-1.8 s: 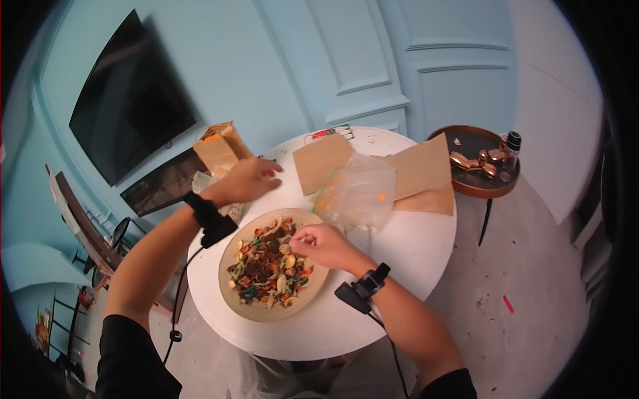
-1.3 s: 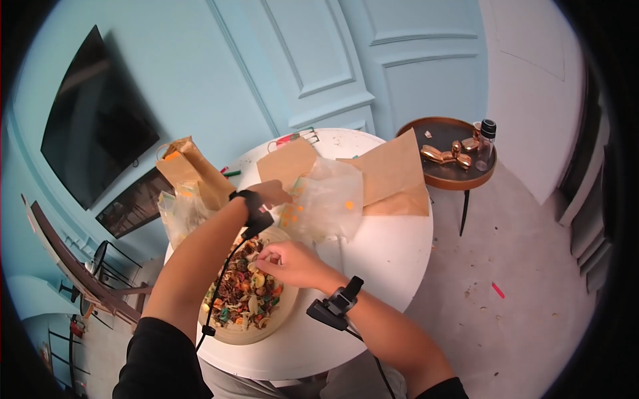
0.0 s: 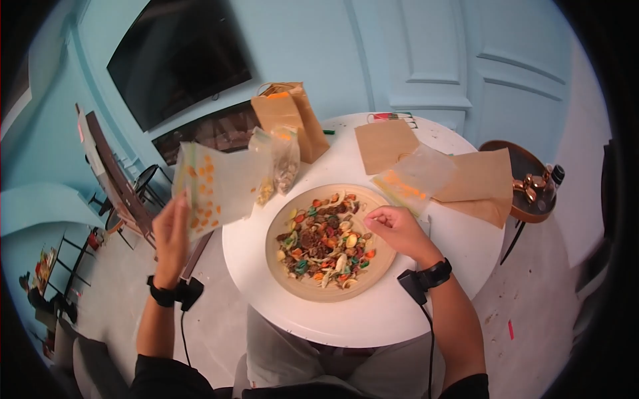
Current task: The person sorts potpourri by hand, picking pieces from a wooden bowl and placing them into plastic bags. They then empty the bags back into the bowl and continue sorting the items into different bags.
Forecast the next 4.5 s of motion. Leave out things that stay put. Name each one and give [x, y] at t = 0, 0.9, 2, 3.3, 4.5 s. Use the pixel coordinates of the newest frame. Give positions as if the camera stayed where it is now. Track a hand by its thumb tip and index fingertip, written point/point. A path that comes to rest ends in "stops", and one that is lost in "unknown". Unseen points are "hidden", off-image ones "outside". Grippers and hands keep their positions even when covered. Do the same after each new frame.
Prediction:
clear zip bag with orange and white dots: [218, 188] [250, 244] [252, 239] [253, 210] [251, 230]
left hand: [185, 203]/[194, 199] [270, 276]/[252, 245] [255, 285]/[236, 254] [246, 237]/[244, 232] [249, 255]/[247, 252]
right hand: [367, 222]/[365, 222] [371, 219]/[371, 220] [277, 232]/[283, 235] [311, 246]/[308, 230] [324, 221]/[334, 204]

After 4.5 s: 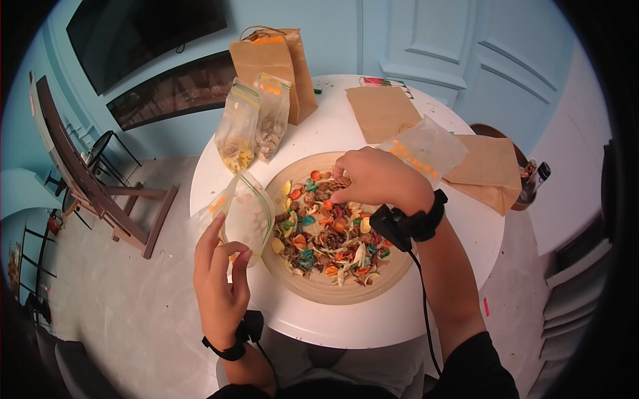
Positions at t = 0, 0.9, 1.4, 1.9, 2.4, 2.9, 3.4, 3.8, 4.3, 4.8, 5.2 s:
clear zip bag with orange and white dots: [240, 217] [218, 228] [210, 234] [198, 248] [218, 246] [224, 246] [216, 244] [217, 244] [216, 240] [221, 239] [224, 238]
round brown pine cone: [340, 184] [245, 227] [186, 258] [175, 270] [194, 278] [200, 277] [192, 274] [193, 275] [195, 273] stops
small dark pine cone: hidden hidden hidden [341, 218] [345, 225] [304, 221] [195, 260] [193, 258] [196, 256] stops
round brown seed pod: hidden hidden hidden hidden hidden hidden hidden hidden hidden [344, 193] [326, 210]
left hand: [243, 255]/[241, 251] [264, 261]/[261, 257] [268, 268]/[249, 253] [243, 279]/[238, 274] [266, 295]/[267, 290] [271, 297]/[269, 292] [265, 291]/[258, 283] [268, 290]/[262, 283] [269, 283]/[262, 275] [274, 279]/[266, 271] [279, 283]/[273, 275]
right hand: [337, 203]/[347, 180] [271, 213]/[271, 188] [326, 246]/[324, 229] [336, 231]/[336, 209] [337, 239]/[344, 218] [305, 239]/[308, 212] [326, 236]/[329, 216] [335, 223]/[337, 211] [336, 179]/[334, 167] [337, 200]/[339, 192] [321, 224]/[318, 200]

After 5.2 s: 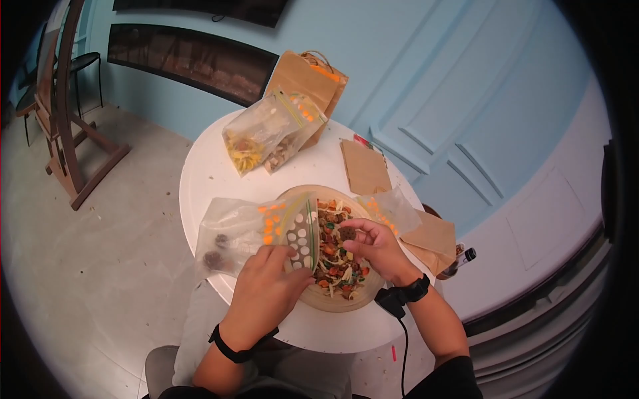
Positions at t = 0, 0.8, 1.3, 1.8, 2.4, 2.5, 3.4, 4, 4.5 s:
small dark pine cone: [221, 240] [221, 243] [220, 244] [214, 238] [215, 240] [216, 239] [209, 237] [216, 237] [204, 234]
round brown seed pod: [347, 234] [332, 246] hidden hidden hidden hidden hidden hidden hidden
left hand: [308, 285]/[307, 276] [304, 293]/[306, 286] [304, 290]/[306, 282] [310, 276]/[309, 267] [310, 282]/[308, 273] [311, 283]/[308, 274] [302, 284]/[300, 275] [312, 275]/[311, 266] [295, 278]/[291, 269]
right hand: [344, 243]/[339, 225] [337, 255]/[328, 240] [348, 222]/[342, 212] [342, 232]/[347, 227] [339, 249]/[341, 235] [339, 248]/[342, 236] [340, 225]/[340, 219] [331, 229]/[327, 221] [323, 232]/[325, 221]

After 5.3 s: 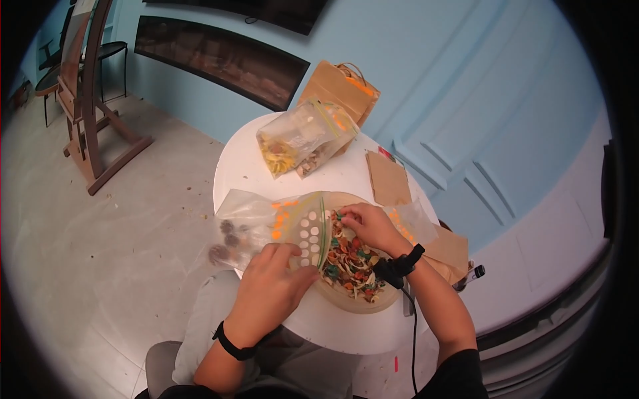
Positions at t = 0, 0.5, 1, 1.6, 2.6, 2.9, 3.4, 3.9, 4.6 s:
clear zip bag with orange and white dots: [272, 227] [274, 225] [285, 231] [290, 235] [269, 232] [266, 230] [275, 233] [279, 232] [264, 229]
left hand: [312, 281]/[313, 273] [317, 278]/[317, 270] [331, 275]/[330, 267] [335, 277]/[334, 269] [312, 285]/[311, 277] [311, 283]/[310, 276] [326, 280]/[325, 273] [326, 277]/[324, 269] [309, 280]/[308, 272]
right hand: [341, 222]/[340, 214] [353, 239]/[353, 234] [356, 235]/[357, 227] [360, 208]/[358, 201] [336, 225]/[333, 220] [333, 232]/[333, 226] [353, 226]/[346, 221] [343, 247]/[343, 239] [326, 243]/[324, 234]

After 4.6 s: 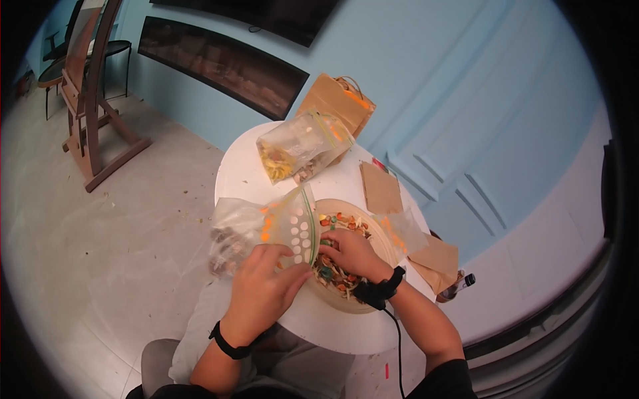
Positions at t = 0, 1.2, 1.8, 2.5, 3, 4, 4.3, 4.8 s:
clear zip bag with orange and white dots: [266, 228] [286, 240] [294, 244] [276, 234] [269, 225] [278, 227] [281, 230] [282, 231]
left hand: [305, 277]/[305, 269] [334, 284]/[334, 277] [339, 287]/[339, 281] [317, 281]/[317, 274] [303, 276]/[308, 268] [318, 272]/[320, 263] [323, 275]/[326, 267] [324, 276]/[325, 268]
right hand: [321, 246]/[319, 238] [373, 249]/[371, 237] [374, 253]/[372, 244] [342, 221]/[336, 217] [315, 235]/[315, 227] [331, 256]/[331, 245] [353, 237]/[354, 227] [347, 245]/[347, 239]

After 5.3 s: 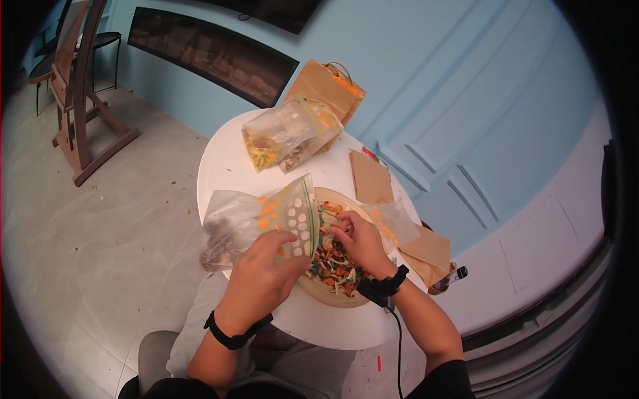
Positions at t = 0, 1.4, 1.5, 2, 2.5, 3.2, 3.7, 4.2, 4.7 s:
left hand: [304, 269]/[305, 261] [296, 262]/[297, 254] [296, 264]/[296, 255] [292, 263]/[291, 255] [308, 267]/[307, 260] [300, 259]/[299, 250] [302, 260]/[301, 253] [307, 267]/[308, 261] [307, 268]/[308, 262]
right hand: [333, 228]/[336, 225] [313, 233]/[313, 225] [312, 234]/[314, 229] [318, 228]/[319, 227] [334, 229]/[333, 230] [329, 259]/[330, 258] [330, 266]/[331, 264] [343, 249]/[341, 243] [335, 251]/[338, 238]

